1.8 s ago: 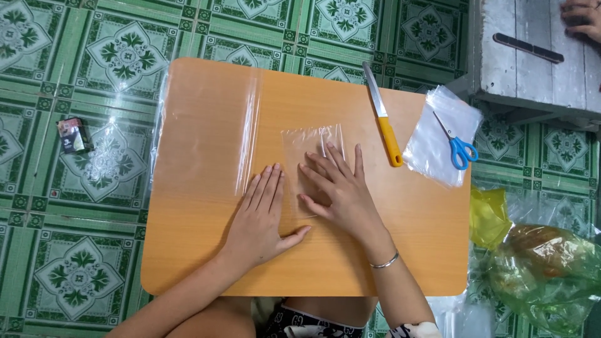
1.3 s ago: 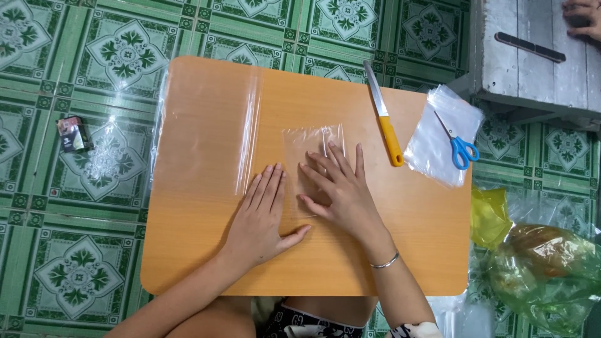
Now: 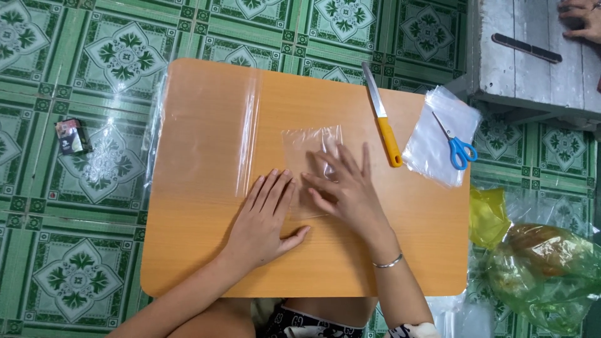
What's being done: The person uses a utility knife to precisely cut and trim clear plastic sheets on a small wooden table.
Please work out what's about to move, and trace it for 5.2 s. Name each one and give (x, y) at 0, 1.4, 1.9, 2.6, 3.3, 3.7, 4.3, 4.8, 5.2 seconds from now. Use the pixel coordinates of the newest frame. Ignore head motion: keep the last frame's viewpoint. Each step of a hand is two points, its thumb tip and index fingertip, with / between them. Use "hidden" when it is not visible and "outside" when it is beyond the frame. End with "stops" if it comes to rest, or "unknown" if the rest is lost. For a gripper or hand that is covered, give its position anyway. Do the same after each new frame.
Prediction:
left hand: (309, 226)/(294, 180) (306, 227)/(294, 181) (307, 227)/(295, 181) (309, 229)/(290, 180) (322, 231)/(335, 188) (338, 207)/(348, 159) (334, 160)/(348, 125) (338, 156)/(351, 140) (339, 155)/(352, 137)
right hand: (310, 192)/(305, 178) (349, 171)/(366, 147) (356, 180)/(353, 173) (354, 183)/(353, 173) (351, 181)/(349, 175) (351, 182)/(351, 176) (351, 181)/(349, 176) (348, 193)/(347, 182) (350, 228)/(350, 205)

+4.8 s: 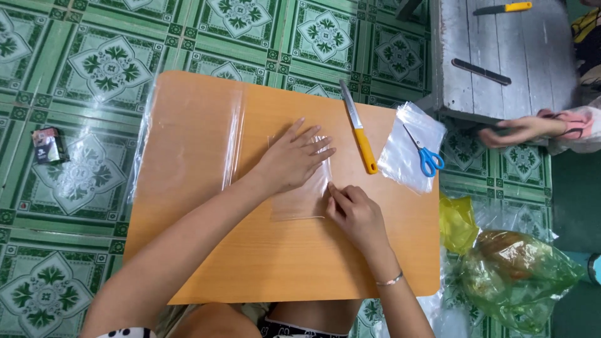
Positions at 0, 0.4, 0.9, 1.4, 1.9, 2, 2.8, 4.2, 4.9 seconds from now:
yellow-handled knife: (358, 128) (358, 128) (358, 128) (386, 147) (383, 158) (381, 160) (382, 227) (394, 240) (373, 258)
left hand: (319, 164)/(330, 151) (321, 163)/(332, 147) (322, 162)/(330, 147) (315, 161)/(330, 148) (315, 161)/(332, 150) (314, 161)/(332, 150) (315, 161)/(333, 149) (312, 164)/(323, 145) (313, 166)/(321, 141)
right hand: (330, 197)/(329, 188) (334, 231)/(333, 209) (361, 185)/(370, 175) (387, 165)/(395, 161) (400, 169)/(393, 153) (400, 169)/(392, 155) (403, 230)/(394, 215) (418, 250)/(409, 228) (383, 277)/(381, 253)

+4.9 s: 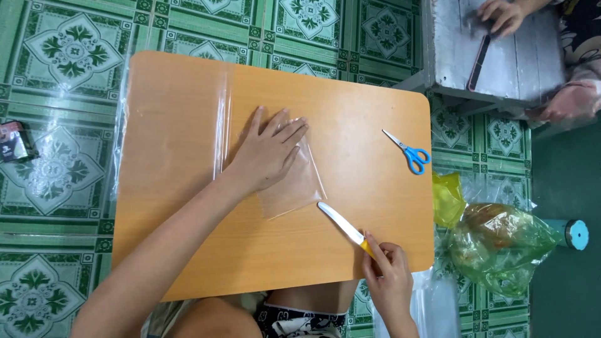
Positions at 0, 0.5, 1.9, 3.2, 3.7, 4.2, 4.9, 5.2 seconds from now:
yellow-handled knife: (360, 240) (351, 227) (343, 221) (334, 201) (336, 196) (329, 176) (332, 140) (332, 140)
left hand: (297, 150)/(304, 124) (306, 171)/(315, 137) (316, 198)/(315, 154) (315, 199)/(315, 156) (315, 198)/(314, 154) (315, 200)/(315, 157) (311, 203)/(314, 151) (314, 205)/(313, 149)
right hand: (368, 258)/(366, 235) (356, 247)/(362, 230) (348, 245)/(355, 231) (337, 222)/(343, 208) (341, 217)/(345, 202) (335, 195)/(340, 183) (311, 176)/(326, 172) (310, 171)/(323, 162)

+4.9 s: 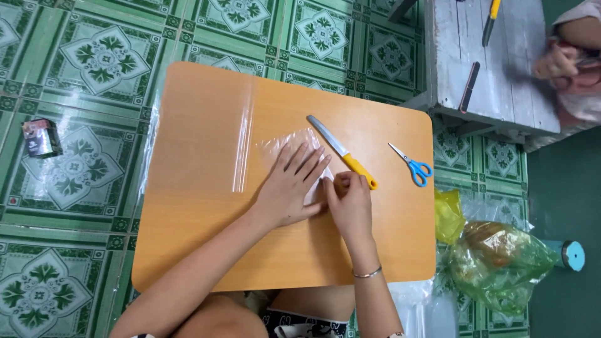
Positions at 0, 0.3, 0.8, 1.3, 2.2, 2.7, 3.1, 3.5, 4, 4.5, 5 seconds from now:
blue-handled scissors: (412, 165) (412, 165) (412, 165) (425, 155) (413, 166) (420, 154) (416, 159) stops
small clear plastic bag: (299, 174) (299, 174) (373, 155) (396, 132) stops
clear plastic sheet: hidden hidden hidden hidden hidden hidden (209, 135) (212, 143) (237, 187) (312, 198) (317, 196)
left hand: (323, 207)/(328, 158) (326, 209)/(327, 156) (324, 203)/(334, 161) (315, 208)/(329, 169) (312, 202)/(327, 165) (298, 191)/(311, 171) (229, 168)/(207, 137) (241, 181)/(221, 144) (276, 274)/(274, 210) (350, 258)/(351, 198) (360, 238)/(355, 227)
right hand: (323, 182)/(337, 179) (323, 177)/(335, 169) (401, 159)/(400, 156) (416, 147)/(418, 145) (427, 163)/(427, 168) (441, 151)/(444, 150) (439, 149)/(448, 141) (381, 139)/(385, 128) (344, 146)/(345, 134) (356, 148)/(356, 135) (427, 138)/(423, 131)

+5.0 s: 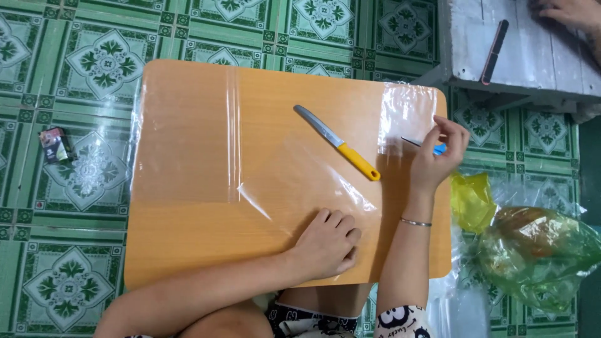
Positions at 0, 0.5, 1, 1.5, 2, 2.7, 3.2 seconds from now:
clear plastic sheet: (308, 201) (321, 207) (324, 207) (316, 208) (308, 201) (297, 181) (295, 183)
left hand: (355, 247)/(350, 234) (358, 248)/(357, 248) (301, 214)/(305, 185) (323, 253)/(313, 203) (313, 241)/(310, 190) (266, 251)/(266, 201) (267, 242)/(263, 192)
right hand: (437, 129)/(431, 120) (425, 130)/(419, 120) (379, 138)/(371, 132) (392, 134)/(384, 127) (376, 142)/(371, 132) (303, 223)/(302, 179) (303, 238)/(298, 191)

